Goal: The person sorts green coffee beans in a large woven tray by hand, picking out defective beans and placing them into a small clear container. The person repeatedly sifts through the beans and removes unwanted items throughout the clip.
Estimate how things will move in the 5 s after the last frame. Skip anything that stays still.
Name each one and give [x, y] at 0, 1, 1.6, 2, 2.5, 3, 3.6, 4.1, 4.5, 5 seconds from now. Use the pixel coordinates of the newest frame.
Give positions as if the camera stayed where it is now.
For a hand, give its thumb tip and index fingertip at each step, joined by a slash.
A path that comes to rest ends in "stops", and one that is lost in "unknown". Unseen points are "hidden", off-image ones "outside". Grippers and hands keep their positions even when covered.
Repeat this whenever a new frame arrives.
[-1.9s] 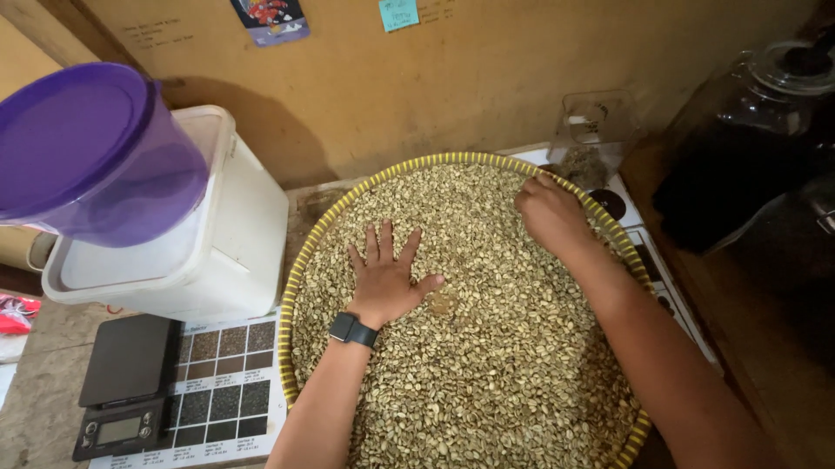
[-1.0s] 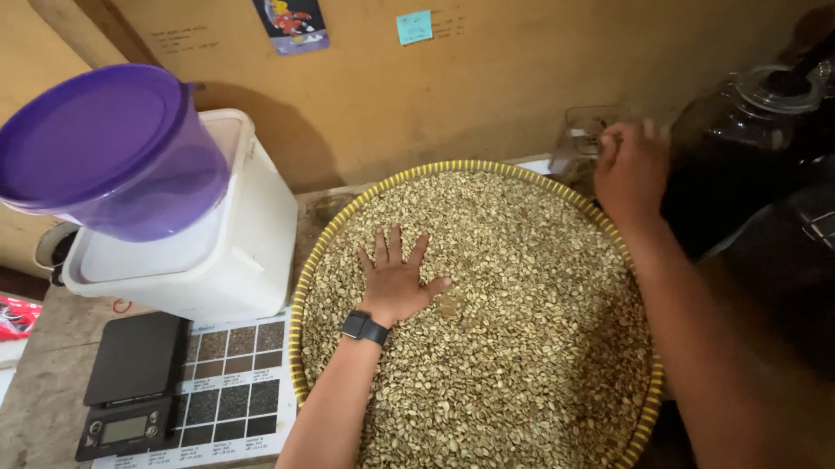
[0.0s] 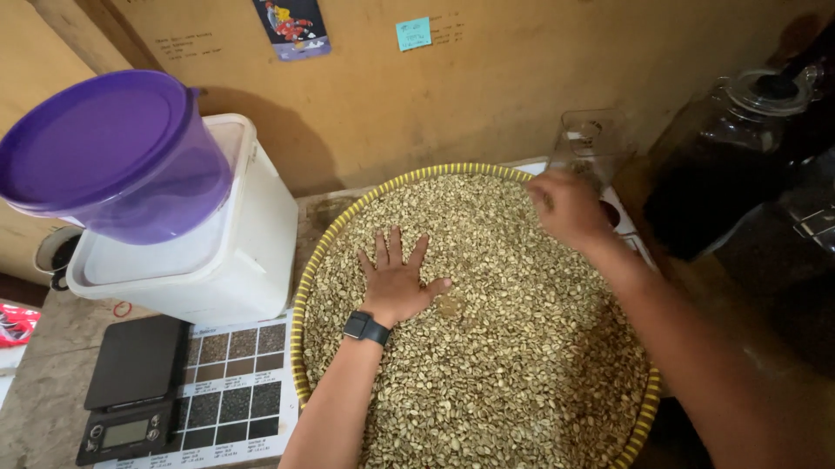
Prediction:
left hand: [451, 279]/[423, 236] [451, 277]/[423, 235] [450, 279]/[423, 235] [452, 280]/[423, 237] [450, 280]/[423, 237] [450, 279]/[425, 237] [452, 276]/[424, 235] [452, 276]/[426, 236] [444, 274]/[425, 235] [433, 270]/[427, 245]
right hand: [533, 190]/[525, 183] [466, 204]/[464, 201] [459, 209]/[465, 206] [510, 176]/[506, 174] [613, 130]/[622, 132] [563, 196]/[559, 192] [538, 289]/[527, 278] [471, 391]/[458, 366] [478, 294]/[469, 259] [485, 262]/[481, 236]

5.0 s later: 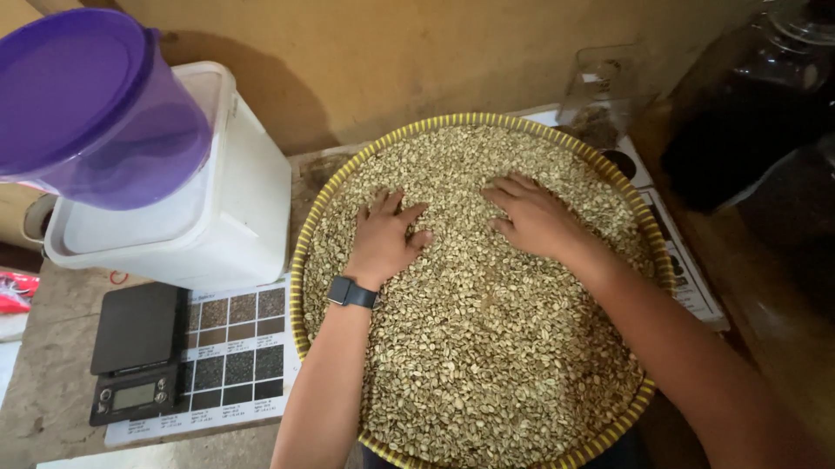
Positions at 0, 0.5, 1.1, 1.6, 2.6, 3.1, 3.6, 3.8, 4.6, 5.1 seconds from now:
green coffee beans: [480, 289] [482, 288] [483, 286] [483, 286] [483, 286] [483, 286] [483, 286] [483, 284] [457, 291] [448, 292]
left hand: [432, 231]/[426, 205] [420, 232]/[423, 211] [423, 230]/[421, 205] [427, 231]/[427, 205] [426, 235]/[426, 207] [427, 235]/[426, 209] [428, 231]/[421, 195] [425, 221]/[394, 183] [485, 286]/[496, 253] [397, 204]/[375, 176]
right hand: [487, 223]/[483, 194] [449, 267]/[453, 267] [502, 188]/[500, 181] [612, 67]/[624, 63] [489, 199]/[484, 194] [586, 103]/[586, 100] [592, 100]/[594, 84] [526, 169]/[521, 149] [463, 200]/[453, 184] [442, 245]/[417, 248]

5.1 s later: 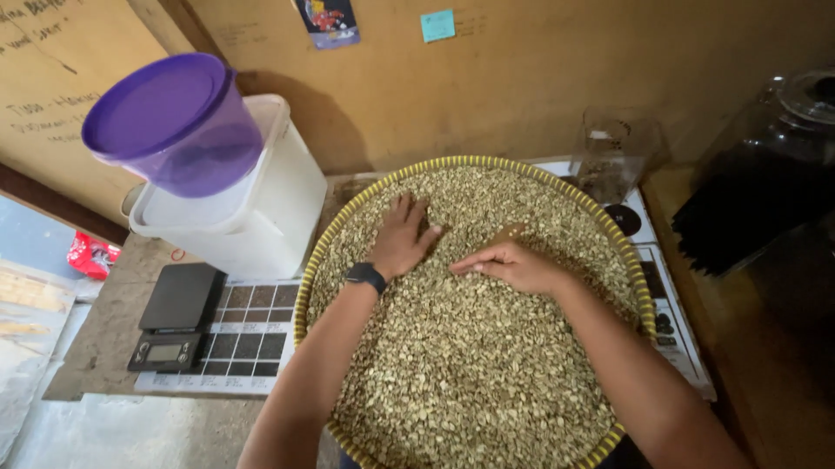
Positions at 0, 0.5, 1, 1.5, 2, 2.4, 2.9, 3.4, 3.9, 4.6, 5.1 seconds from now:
left hand: [440, 226]/[425, 199] [522, 252]/[519, 212] [517, 331]/[527, 286] [542, 380]/[555, 323] [494, 381]/[507, 326] [483, 392]/[495, 333] [481, 392]/[490, 334] [482, 391]/[491, 335] [486, 393]/[501, 335] stops
right hand: [475, 267]/[452, 267] [536, 212]/[519, 205] [527, 213]/[518, 206] [521, 217]/[513, 212] [474, 267]/[475, 264] [467, 266]/[472, 269] [466, 264]/[472, 268] [513, 226]/[512, 216] [591, 168]/[601, 162] [581, 159]/[581, 153] [499, 258]/[482, 263]

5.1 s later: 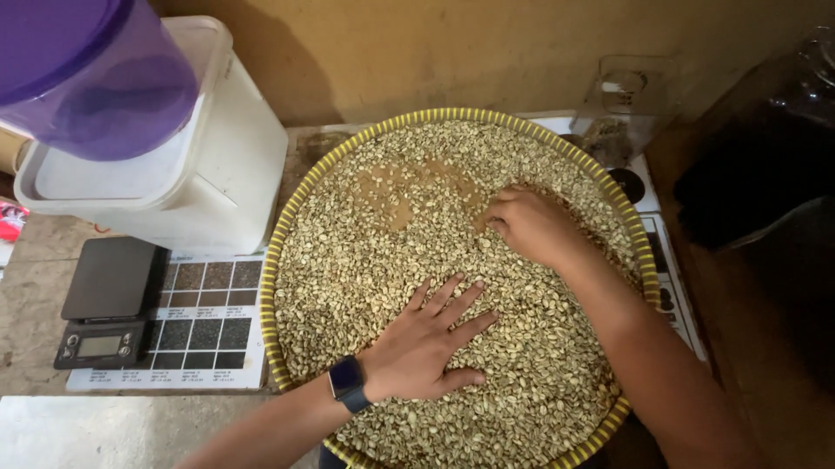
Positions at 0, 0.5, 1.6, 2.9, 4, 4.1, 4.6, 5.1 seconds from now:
left hand: [486, 380]/[499, 314] [486, 378]/[497, 312] [487, 379]/[497, 313] [494, 382]/[507, 315] [420, 275]/[377, 233] [434, 281]/[387, 232] [548, 328]/[508, 252] [487, 321]/[488, 307]
right hand: [495, 224]/[476, 230] [492, 225]/[477, 228] [489, 241]/[473, 239] [666, 95]/[650, 79] [441, 274]/[410, 259] [456, 250]/[427, 229] [479, 198]/[472, 183] [486, 194]/[479, 184]

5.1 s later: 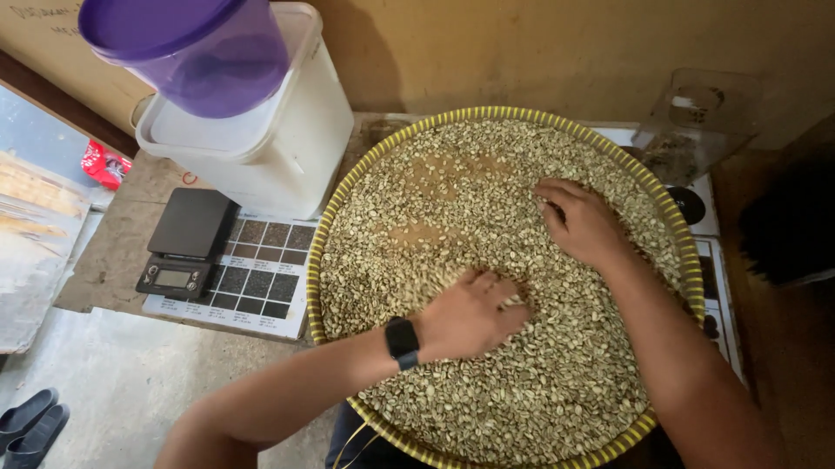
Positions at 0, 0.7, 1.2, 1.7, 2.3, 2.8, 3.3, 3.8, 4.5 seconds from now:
green coffee beans: [505, 285] [503, 286] [502, 284] [499, 287] [496, 293] [502, 298] [500, 300] [504, 305] [511, 299]
left hand: [525, 327]/[527, 314] [447, 229]/[451, 218] [465, 225]/[468, 222] [477, 199]/[451, 162] [540, 207]/[531, 163] [581, 380]/[585, 300] [500, 367]/[523, 328] [444, 282]/[437, 224] [487, 235]/[429, 188]
right hand: [542, 201]/[535, 191] [545, 205]/[539, 190] [544, 204]/[539, 190] [547, 202]/[543, 185] [562, 205]/[539, 174] [583, 197]/[558, 180] [577, 199]/[560, 186] [567, 205]/[561, 189] [560, 204]/[569, 177]

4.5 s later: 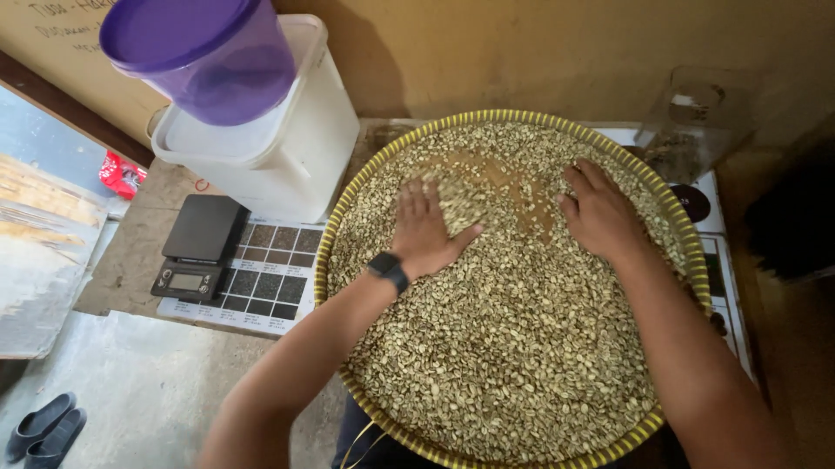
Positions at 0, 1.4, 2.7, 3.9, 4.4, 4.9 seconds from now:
green coffee beans: [511, 287] [506, 283] [494, 280] [481, 280] stops
left hand: [487, 224]/[432, 182] [444, 207]/[442, 201] [536, 155]/[531, 159] [504, 190]/[506, 193] [517, 196]/[508, 195] [510, 193]/[502, 189]
right hand: [559, 195]/[568, 169] [536, 211]/[534, 185] [539, 204]/[538, 189] [544, 209]/[536, 191] [544, 213]/[537, 196] [543, 215]/[536, 199]

